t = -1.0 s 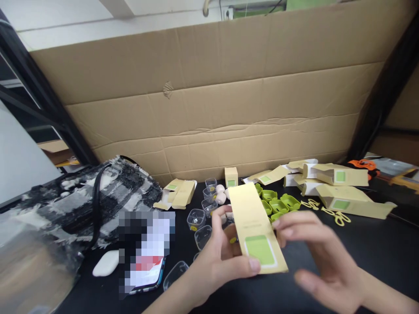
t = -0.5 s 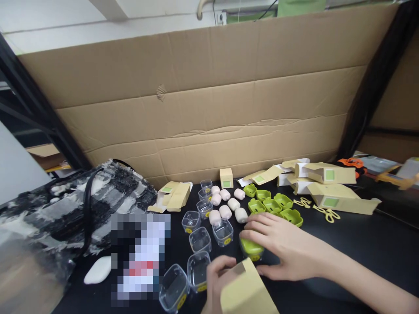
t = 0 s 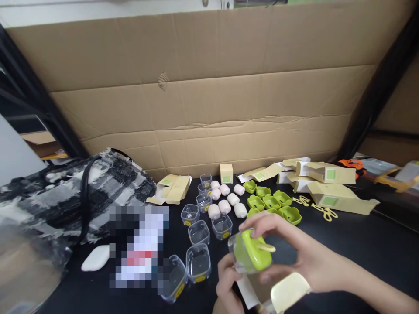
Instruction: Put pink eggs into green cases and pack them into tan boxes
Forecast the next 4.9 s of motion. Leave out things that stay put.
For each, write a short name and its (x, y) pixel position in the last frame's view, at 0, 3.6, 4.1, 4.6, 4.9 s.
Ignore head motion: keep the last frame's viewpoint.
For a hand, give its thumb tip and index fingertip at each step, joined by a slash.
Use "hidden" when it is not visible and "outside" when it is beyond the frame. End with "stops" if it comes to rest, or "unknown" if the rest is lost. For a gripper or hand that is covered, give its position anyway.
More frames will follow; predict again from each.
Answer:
tan box: (270, 295) (214, 174) stops
green case: (255, 215) (255, 215) (253, 215) (257, 220) (250, 257)
right hand: (262, 276)/(257, 238) (218, 175)/(215, 168) (236, 219)/(242, 205) (256, 235)/(249, 212) (271, 214)/(263, 204)

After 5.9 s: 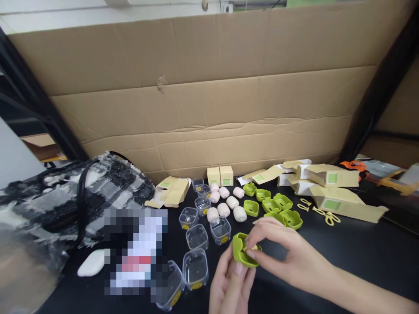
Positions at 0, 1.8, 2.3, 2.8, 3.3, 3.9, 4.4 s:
green case: (245, 250) (266, 285) (261, 257) (251, 291) (257, 278) (247, 277) (249, 280)
yellow loop strap: (252, 249) (262, 283) (261, 255) (259, 266) (257, 277) hidden hidden
pale pink egg: (240, 214) (240, 214) (240, 214) (240, 214) (250, 206) (249, 271) (251, 276)
right hand: (251, 251)/(251, 255) outside/(245, 259) (267, 286)/(246, 249) (243, 218)/(239, 208) (246, 217)/(245, 204) (245, 300)/(237, 261) (245, 293)/(232, 268)

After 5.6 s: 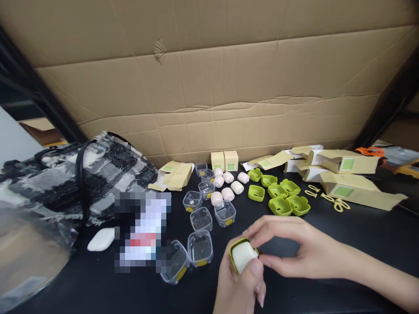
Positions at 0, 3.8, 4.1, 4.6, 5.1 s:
green case: (244, 257) (263, 223) stops
clear plastic cover: (200, 248) (261, 235) stops
tan box: (175, 175) (175, 175) (176, 175) (189, 162) (245, 194)
left hand: (254, 255)/(252, 243) (213, 244)/(223, 231) (167, 188)/(178, 179) (167, 160)/(167, 172) (193, 179)/(209, 167)
right hand: (264, 263)/(253, 255) (267, 234)/(252, 210) (265, 235)/(250, 213) (257, 214)/(254, 172) (264, 199)/(256, 180)

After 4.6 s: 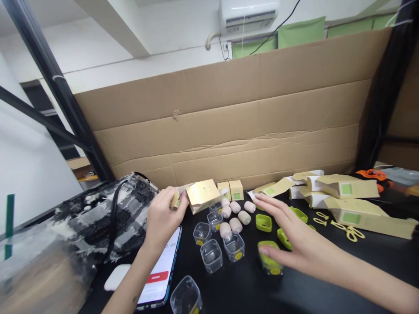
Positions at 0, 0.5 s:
tan box: (200, 194) (249, 222)
left hand: (184, 194)/(183, 205) (205, 210)/(217, 199)
right hand: (263, 243)/(254, 202) (264, 227)/(258, 209)

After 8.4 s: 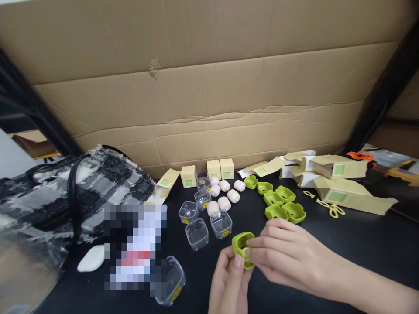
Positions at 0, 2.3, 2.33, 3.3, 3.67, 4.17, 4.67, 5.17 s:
green case: (244, 249) (265, 269) (263, 264) (237, 260) (235, 261) (244, 276) (250, 282) (237, 275)
yellow loop strap: (245, 254) (261, 264) (260, 259) (233, 262) hidden hidden hidden hidden
pale pink egg: (233, 196) (233, 196) (233, 196) (243, 213) (239, 257) (246, 273) (251, 280) (237, 274)
right hand: (256, 261)/(245, 259) (265, 295)/(247, 251) (264, 292)/(245, 251) (247, 222)/(240, 208) (249, 268)/(229, 257) (247, 285)/(234, 275) (254, 283)/(238, 283) outside/(226, 256)

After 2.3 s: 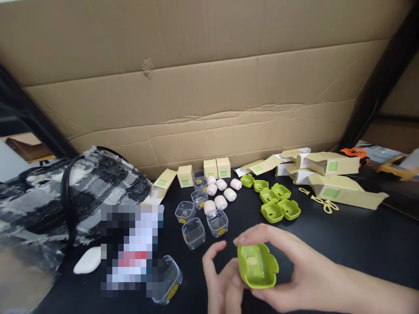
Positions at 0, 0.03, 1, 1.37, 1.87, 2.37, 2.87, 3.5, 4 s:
green case: (257, 265) (256, 260) (232, 257) (230, 258) (239, 273) (245, 279) (232, 272) (256, 208) (244, 247)
yellow loop strap: (252, 261) (251, 256) (226, 260) hidden hidden hidden hidden (266, 206) (248, 236)
pale pink egg: (230, 194) (230, 194) (236, 212) (230, 255) (237, 270) (243, 277) (230, 272) (245, 211) hidden
clear plastic cover: (194, 233) (194, 233) (194, 233) (194, 233) (194, 233) (194, 233) (194, 233) (197, 238) (244, 275)
right hand: (258, 291)/(240, 249) (257, 288)/(238, 248) (242, 220)/(235, 207) (243, 265)/(223, 255) (241, 282)/(228, 272) (248, 280)/(232, 280) outside/(220, 254) (248, 224)/(245, 196) (249, 268)/(231, 232)

